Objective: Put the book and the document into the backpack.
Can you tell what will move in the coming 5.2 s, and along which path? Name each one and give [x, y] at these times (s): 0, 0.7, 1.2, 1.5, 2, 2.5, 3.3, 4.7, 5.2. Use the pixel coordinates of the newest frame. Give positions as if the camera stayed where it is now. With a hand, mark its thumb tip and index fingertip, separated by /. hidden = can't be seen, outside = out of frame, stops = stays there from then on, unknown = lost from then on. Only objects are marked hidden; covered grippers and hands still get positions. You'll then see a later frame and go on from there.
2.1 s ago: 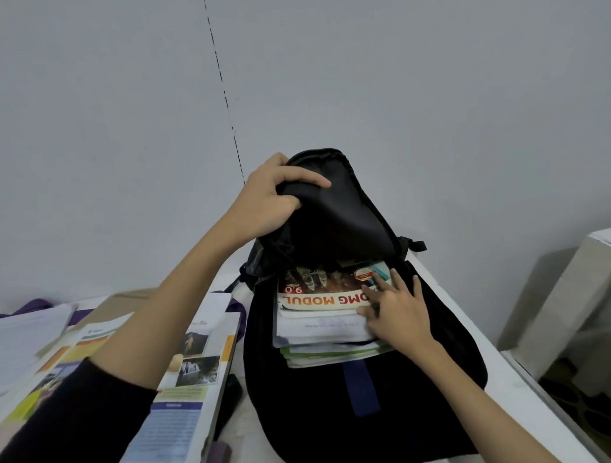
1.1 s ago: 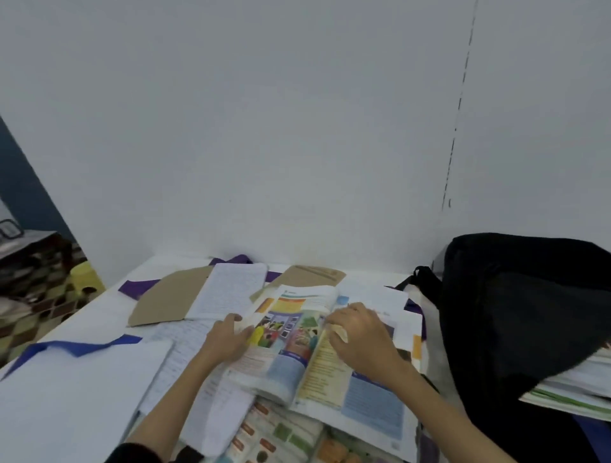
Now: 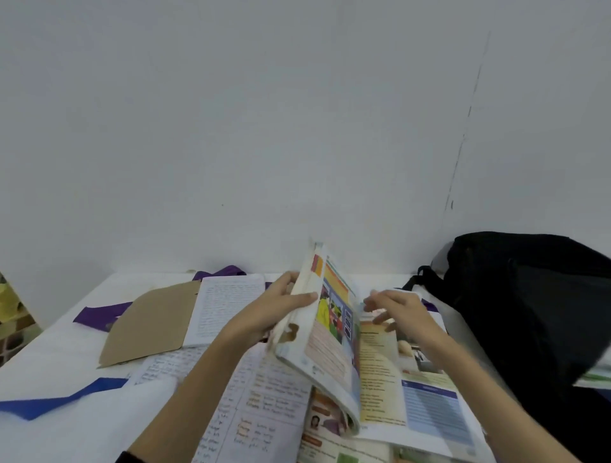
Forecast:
black backpack: [539, 329] [539, 329] [539, 329] [539, 329] [539, 329] [539, 329] [539, 329] outside outside
Bahasa Melayu textbook: [358, 368] [413, 373] [411, 320] [357, 322] [355, 324] [357, 329] outside outside outside
left hand: [319, 289]/[313, 284] [361, 336]/[345, 325] [352, 274]/[361, 272] [303, 271]/[313, 269] [327, 307]/[321, 294] [326, 318]/[321, 303] [599, 369]/[539, 312] outside outside
right hand: [370, 290]/[362, 304] [433, 347]/[443, 346] [449, 265]/[443, 268] [404, 266]/[400, 271] [374, 267]/[385, 223] [357, 290]/[352, 272] outside outside [606, 311]/[603, 310]

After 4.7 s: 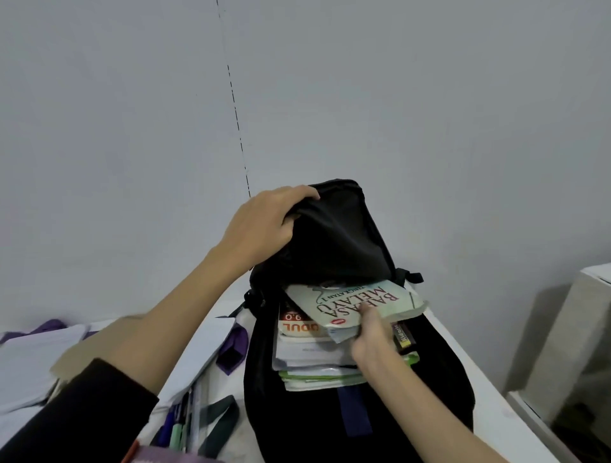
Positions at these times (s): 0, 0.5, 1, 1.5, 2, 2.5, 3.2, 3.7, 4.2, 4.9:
black backpack: [351, 329] [349, 333] [349, 330] [348, 334] [352, 340] [359, 347] stops
Bahasa Melayu textbook: [353, 304] [325, 311] [329, 312] [325, 311] [326, 313] [358, 320] stops
brown exercise book: [186, 353] [186, 353] [186, 353] [186, 353] [186, 353] [186, 353] [126, 350] [128, 337] [73, 308] [78, 321]
left hand: [290, 213]/[316, 193] [289, 220]/[316, 202] [286, 221]/[314, 201] [279, 228]/[307, 209] [284, 238]/[308, 216] [177, 339]/[166, 315] [94, 378]/[110, 362] [100, 360]/[107, 353] [48, 338]/[68, 322] [31, 320]/[78, 308]
right hand: [350, 306]/[358, 305] [322, 317]/[328, 315] [320, 341]/[331, 306] [334, 327]/[339, 305] [334, 315]/[341, 309] [226, 314]/[224, 316] [188, 363]/[208, 361] [168, 358]/[163, 343] [141, 294]/[142, 295] [95, 324]/[146, 299]

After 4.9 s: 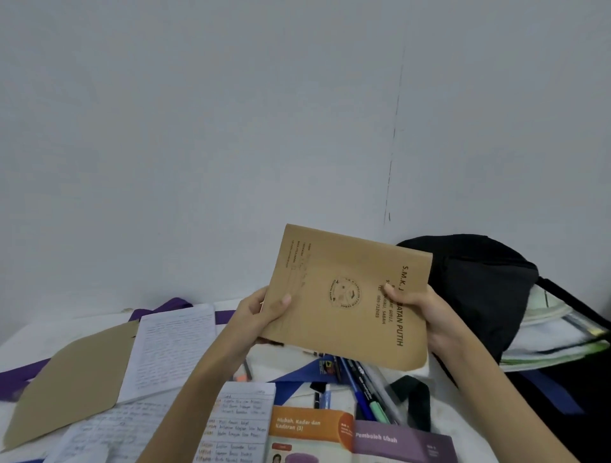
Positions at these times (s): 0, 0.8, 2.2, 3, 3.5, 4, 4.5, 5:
black backpack: [511, 329] [511, 329] [478, 320] [468, 314] [467, 321] [403, 295] stops
brown exercise book: [346, 296] [587, 296] [529, 294] [479, 284] [568, 283] hidden hidden hidden
brown exercise book with colored crest: [126, 365] [126, 365] [126, 365] [126, 365] [126, 365] [126, 365] [131, 360] [180, 347]
left hand: [294, 293]/[297, 285] [467, 286]/[463, 298] [520, 201]/[523, 200] [512, 211]/[522, 207] [459, 289]/[447, 286] [209, 373]/[208, 368] [80, 401]/[84, 396] [142, 379]/[125, 363]
right hand: [382, 299]/[369, 279] outside/[605, 281] [526, 296]/[530, 295] [475, 287]/[462, 273] [495, 272]/[496, 284] [291, 329]/[313, 347] [198, 369]/[207, 377] [214, 331]/[219, 350]

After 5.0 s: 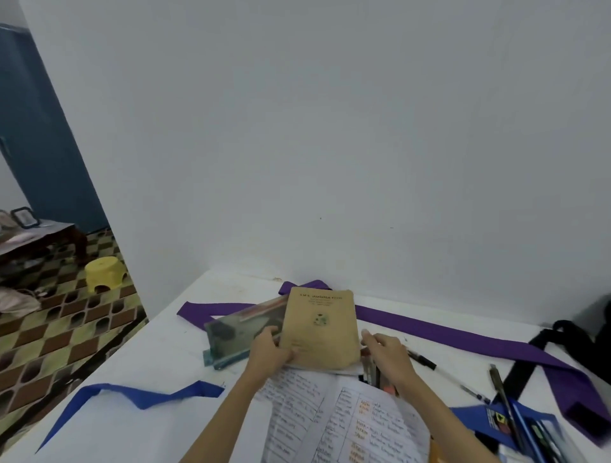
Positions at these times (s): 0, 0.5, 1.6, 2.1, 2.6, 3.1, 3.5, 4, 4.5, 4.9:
black backpack: [590, 353] [590, 353] [590, 353] outside outside outside outside outside outside outside
brown exercise book with colored crest: [321, 329] [338, 300] outside outside outside outside outside outside outside outside
left hand: [295, 351]/[281, 330] [291, 294]/[308, 288] outside outside outside outside outside outside outside outside
right hand: [365, 329]/[364, 349] [368, 307]/[390, 288] outside outside outside outside outside outside outside outside

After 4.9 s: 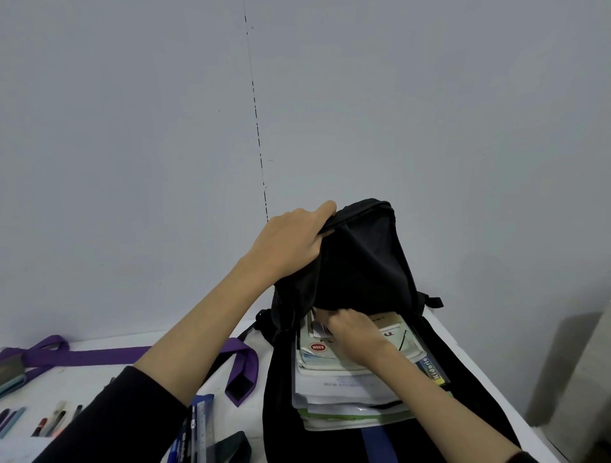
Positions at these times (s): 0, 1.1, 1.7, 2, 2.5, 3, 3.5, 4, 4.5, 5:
black backpack: [372, 348] [375, 358] [376, 346] [372, 362] [174, 372] stops
brown exercise book with colored crest: [363, 322] [350, 323] [350, 321] [340, 326] hidden hidden hidden hidden hidden hidden
brown exercise book with handwritten notes: [19, 449] [19, 449] [19, 449] [19, 449] [19, 449] outside outside outside [1, 364] [68, 408]
left hand: [329, 222]/[324, 217] [333, 222]/[328, 218] [333, 221]/[329, 217] [320, 234]/[315, 228] [172, 387]/[172, 396] outside outside outside outside [26, 426]/[35, 395]
right hand: [327, 327]/[322, 320] [394, 353]/[402, 341] [333, 361]/[336, 354] [321, 329]/[337, 337] [228, 340]/[235, 345] [27, 461]/[68, 440] [9, 391]/[0, 394] [25, 281]/[17, 284] [18, 295]/[3, 294] [56, 380]/[80, 365]

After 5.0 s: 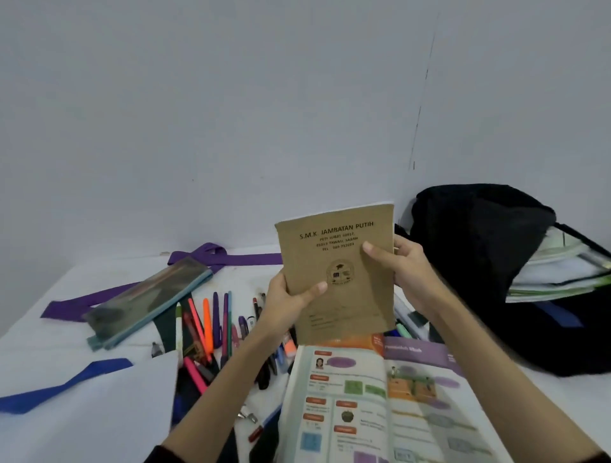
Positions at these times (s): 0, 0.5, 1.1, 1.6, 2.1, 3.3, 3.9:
black backpack: [516, 277] [516, 277] [516, 277] outside outside outside outside
brown exercise book with handwritten notes: [339, 275] [377, 276] outside outside outside outside outside
left hand: [326, 282]/[315, 264] [336, 300]/[336, 294] [502, 203]/[502, 168] [469, 212]/[473, 180] [527, 116]/[548, 108] [539, 129]/[563, 120] [516, 148]/[539, 134]
right hand: [361, 246]/[355, 240] [386, 253]/[398, 222] [596, 223]/[598, 228] outside [581, 226]/[566, 223] [510, 231]/[493, 221] [515, 231]/[516, 239]

